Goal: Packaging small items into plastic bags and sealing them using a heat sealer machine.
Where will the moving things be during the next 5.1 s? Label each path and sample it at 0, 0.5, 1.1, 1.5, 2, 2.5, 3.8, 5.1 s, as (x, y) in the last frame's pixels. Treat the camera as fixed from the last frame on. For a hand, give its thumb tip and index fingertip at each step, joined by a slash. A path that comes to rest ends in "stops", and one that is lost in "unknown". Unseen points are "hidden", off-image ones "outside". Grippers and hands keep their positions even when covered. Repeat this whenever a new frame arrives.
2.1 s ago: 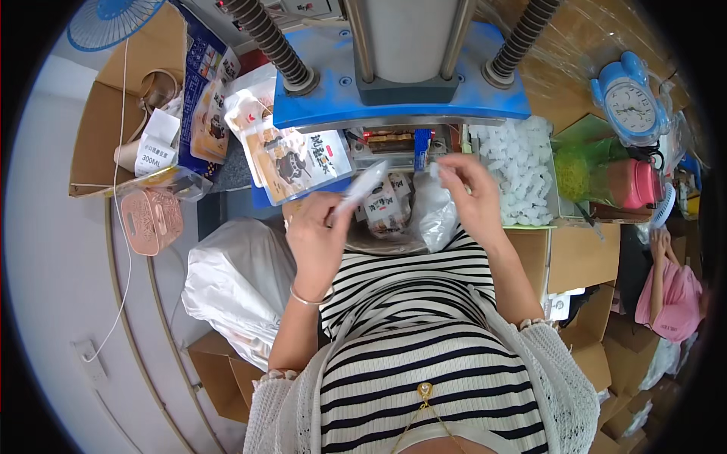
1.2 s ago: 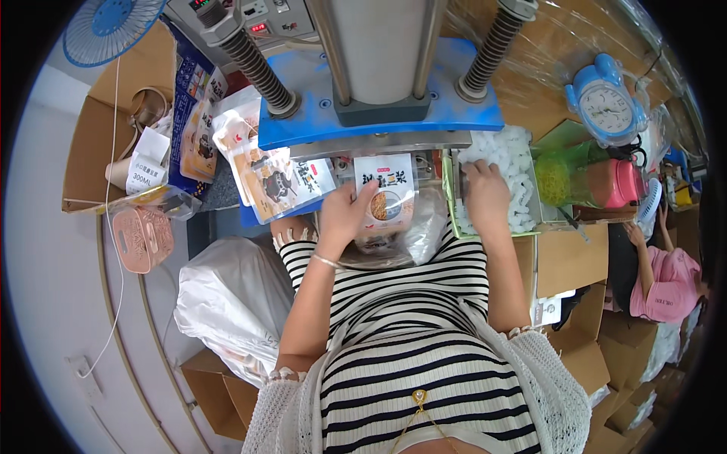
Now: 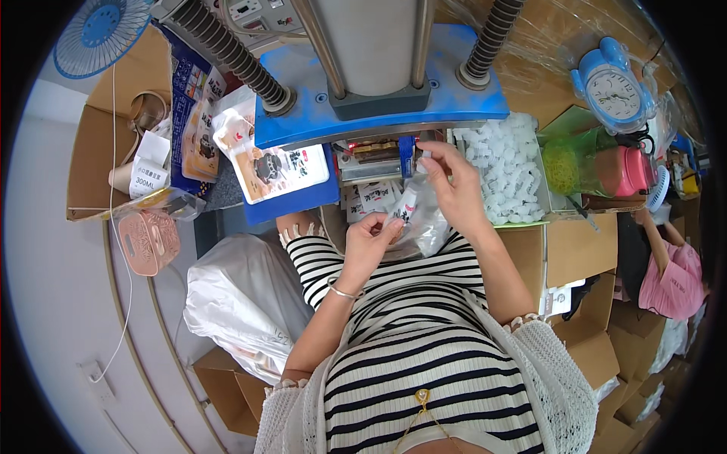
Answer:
printed soy milk pouch: (402, 212) (399, 222) (380, 198) (380, 198) (380, 198) hidden hidden hidden
printed soy milk pouch: (282, 168) (282, 168) (284, 173) (294, 183) (393, 220) (388, 192) hidden hidden
printed soy milk pouch: hidden hidden hidden hidden (294, 178) (294, 178) (399, 217) (385, 191)
white plastic spout: (423, 162) (398, 164) hidden hidden hidden hidden hidden hidden
white plastic spout: hidden hidden hidden (467, 158) (405, 179) (384, 144) hidden hidden
left hand: (398, 220)/(399, 225) (391, 211)/(394, 215) (335, 203)/(318, 180) (311, 193)/(309, 183) (386, 219)/(381, 221) (377, 173)/(380, 182) (395, 214)/(392, 215) (307, 185)/(304, 181)
right hand: (422, 165)/(419, 150) (428, 170)/(426, 157) (471, 157)/(468, 149) (471, 165)/(469, 150) (418, 173)/(406, 156) (473, 161)/(469, 153) (406, 180)/(399, 175) (480, 155)/(484, 147)

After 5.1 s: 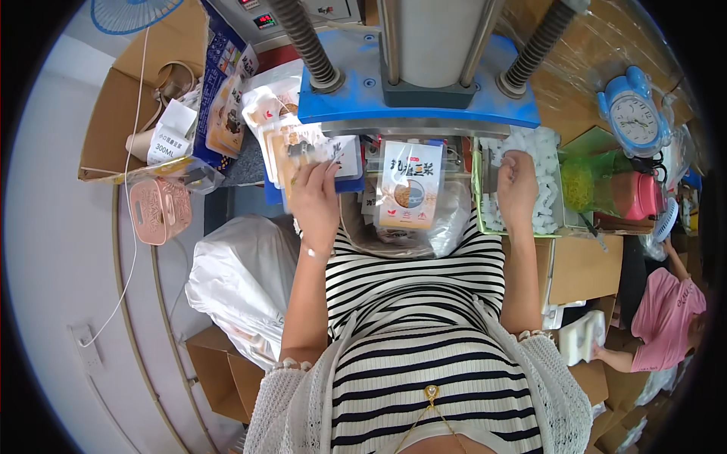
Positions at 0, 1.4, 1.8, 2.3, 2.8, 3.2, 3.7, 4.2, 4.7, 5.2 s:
printed soy milk pouch: (316, 162) (415, 187) (420, 172) (420, 172) hidden hidden hidden hidden hidden hidden
printed soy milk pouch: hidden (311, 157) (336, 187) (413, 209) (413, 184) (415, 181) (415, 181) hidden hidden hidden
printed soy milk pouch: hidden hidden hidden (321, 162) (321, 162) (326, 163) (387, 194) (421, 215) (414, 183) (414, 183)
printed soy milk pouch: hidden hidden hidden hidden hidden hidden (311, 150) (311, 150) (315, 149) (335, 172)
white plastic spout: hidden hidden (495, 157) (432, 171) (413, 139) hidden hidden hidden hidden hidden
white plastic spout: hidden hidden hidden hidden hidden hidden (470, 166) (430, 167) hidden hidden
left hand: (333, 169)/(331, 165) (402, 162)/(397, 168) (356, 200)/(348, 183) (407, 210)/(399, 211) (407, 167)/(408, 172) (356, 189)/(345, 168) (385, 201)/(371, 205) (418, 202)/(416, 206) (362, 159)/(335, 146) (341, 184)/(337, 181)
right hand: (503, 162)/(508, 155) (495, 159)/(496, 157) (496, 159)/(499, 150) (444, 169)/(442, 150) (488, 162)/(489, 150) (494, 164)/(497, 160) (489, 172)/(485, 167) (453, 168)/(446, 159) (492, 174)/(495, 163) (493, 166)/(495, 157)

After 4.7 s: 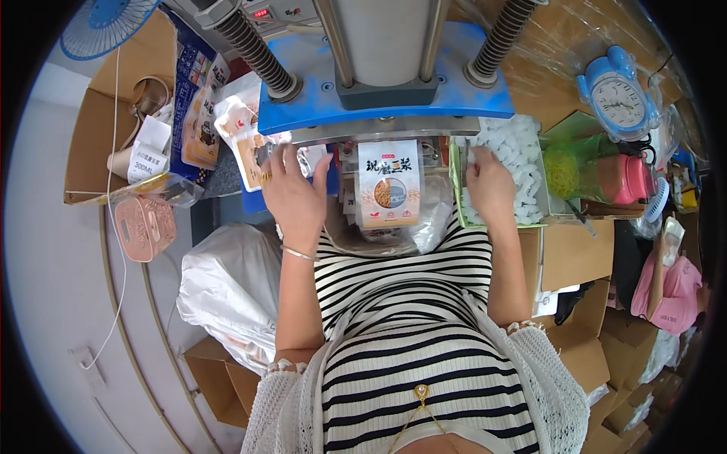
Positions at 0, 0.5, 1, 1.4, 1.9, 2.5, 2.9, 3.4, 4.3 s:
printed soy milk pouch: (286, 159) (308, 180) (402, 215) (390, 184) (387, 184) hidden hidden hidden hidden
printed soy milk pouch: hidden hidden (298, 171) (298, 171) (308, 184) (395, 214) (389, 197) (377, 196) (377, 196)
printed soy milk pouch: hidden hidden hidden hidden (281, 160) (281, 160) (281, 160) (288, 167) (311, 196)
white plastic spout: hidden (475, 154) (411, 170) hidden hidden hidden hidden hidden hidden
white plastic spout: hidden hidden hidden hidden (466, 148) (409, 172) (387, 143) hidden hidden
left hand: (335, 164)/(307, 154) (316, 192)/(312, 189) (397, 205)/(397, 209) (377, 168)/(380, 179) (321, 199)/(314, 194) (395, 211)/(390, 216) (383, 180)/(384, 188) (334, 196)/(312, 173) (330, 216)/(322, 197)
right hand: (470, 167)/(472, 156) (470, 160)/(471, 150) (408, 167)/(405, 156) (462, 144)/(462, 135) (464, 153)/(463, 143) (412, 168)/(404, 157) (440, 159)/(438, 143) (470, 156)/(467, 143) (480, 160)/(478, 150)

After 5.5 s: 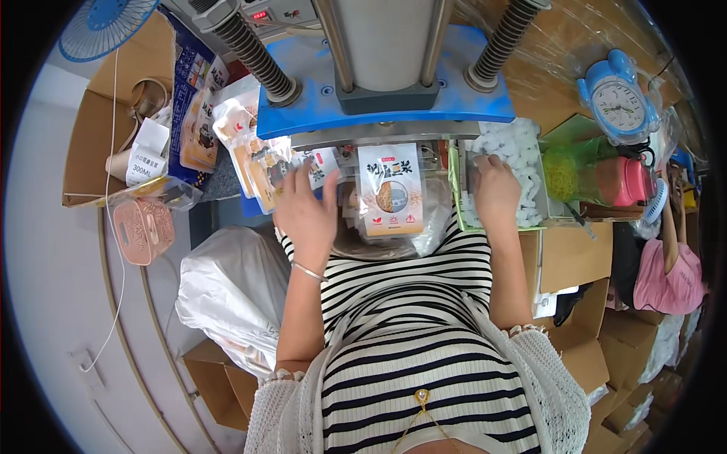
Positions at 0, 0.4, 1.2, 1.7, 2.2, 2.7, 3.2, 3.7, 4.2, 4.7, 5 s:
printed soy milk pouch: (291, 174) (310, 173) (393, 208) (387, 188) (387, 188) hidden hidden hidden hidden hidden hidden
printed soy milk pouch: hidden hidden (280, 164) (280, 164) (285, 173) (373, 210) (388, 199) (381, 185) (381, 185) hidden hidden
printed soy milk pouch: hidden hidden hidden hidden hidden (294, 172) (294, 172) (310, 182) (390, 213) (388, 190) (391, 188)
white plastic spout: hidden (498, 166) (395, 152) hidden hidden hidden hidden hidden hidden hidden hidden
white plastic spout: hidden hidden hidden hidden hidden (410, 177) (385, 143) hidden hidden hidden hidden
white plastic spout: hidden hidden hidden hidden hidden hidden hidden hidden (423, 168) (385, 140) hidden
left hand: (341, 178)/(323, 170) (312, 199)/(312, 192) (389, 200)/(390, 206) (334, 188)/(310, 170) (308, 185)/(301, 179) (366, 217)/(358, 218) (379, 183)/(381, 192) (331, 202)/(318, 187) (382, 217)/(375, 219) (380, 177)/(381, 184) (338, 181)/(316, 173)
right hand: (486, 172)/(486, 167) (485, 161)/(486, 151) (439, 161)/(436, 153) (468, 152)/(467, 142) (476, 152)/(479, 145) (420, 171)/(412, 165) (454, 158)/(450, 147) (466, 149)/(474, 148) (427, 176)/(422, 155) (460, 151)/(460, 138) (472, 154)/(473, 145)

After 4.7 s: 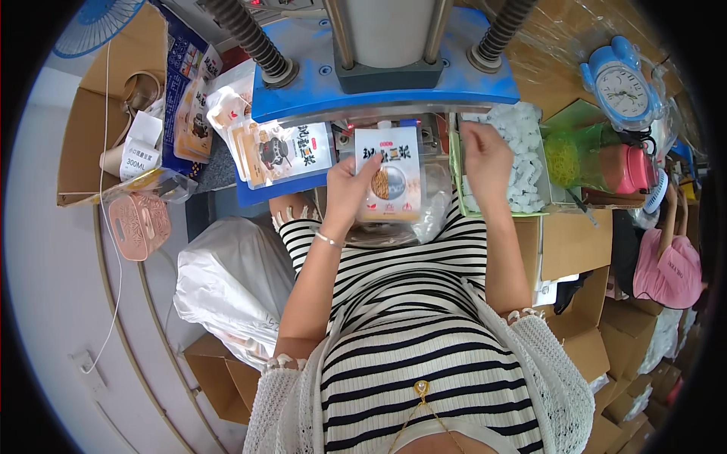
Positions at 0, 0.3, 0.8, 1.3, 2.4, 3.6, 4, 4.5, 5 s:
printed soy milk pouch: (289, 152) (293, 149) (322, 171) (400, 199) (389, 175) hidden hidden hidden hidden
printed soy milk pouch: hidden hidden (281, 145) (281, 145) (281, 145) (388, 199) (387, 173) (387, 173) hidden
printed soy milk pouch: hidden hidden hidden hidden hidden (279, 148) (279, 148) (311, 166) (399, 200)
white plastic spout: hidden hidden hidden hidden hidden hidden hidden (466, 143) (408, 156)
left hand: (379, 162)/(380, 170) (336, 167)/(313, 158) (315, 184)/(309, 182) (399, 199)/(395, 204) (333, 155)/(303, 138) (382, 173)/(385, 180) (347, 155)/(325, 148) (317, 184)/(315, 174) (393, 195)/(392, 197)
right hand: (460, 136)/(461, 124) (472, 139)/(473, 130) (479, 143)/(478, 132) (407, 156)/(400, 151) (472, 135)/(475, 125) (434, 147)/(427, 136) (459, 125)/(460, 118) (473, 137)/(470, 129) (409, 150)/(402, 139)

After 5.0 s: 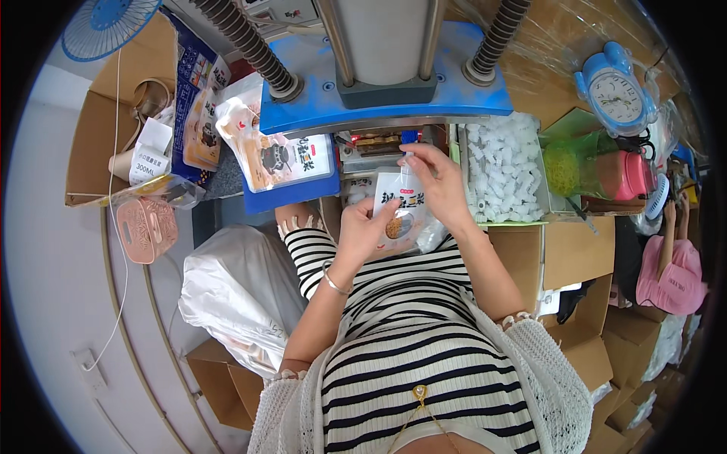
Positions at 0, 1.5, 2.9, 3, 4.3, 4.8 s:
printed soy milk pouch: (287, 159) (403, 211) hidden hidden hidden hidden
printed soy milk pouch: hidden (286, 159) (390, 212) (395, 211) (384, 180) hidden
printed soy milk pouch: hidden hidden (278, 154) (278, 154) (296, 187) (395, 211)
white plastic spout: hidden hidden (397, 168) (399, 168) (384, 137) hidden
white plastic spout: hidden hidden hidden hidden (473, 157) (401, 166)
left hand: (393, 206)/(392, 208) (394, 207)/(392, 215) (383, 204)/(381, 206) (387, 203)/(386, 206) (313, 195)/(311, 190) (385, 201)/(381, 203)
right hand: (407, 162)/(401, 152) (407, 163)/(405, 154) (402, 163)/(403, 149) (400, 164)/(401, 151) (478, 156)/(474, 143) (405, 170)/(396, 153)

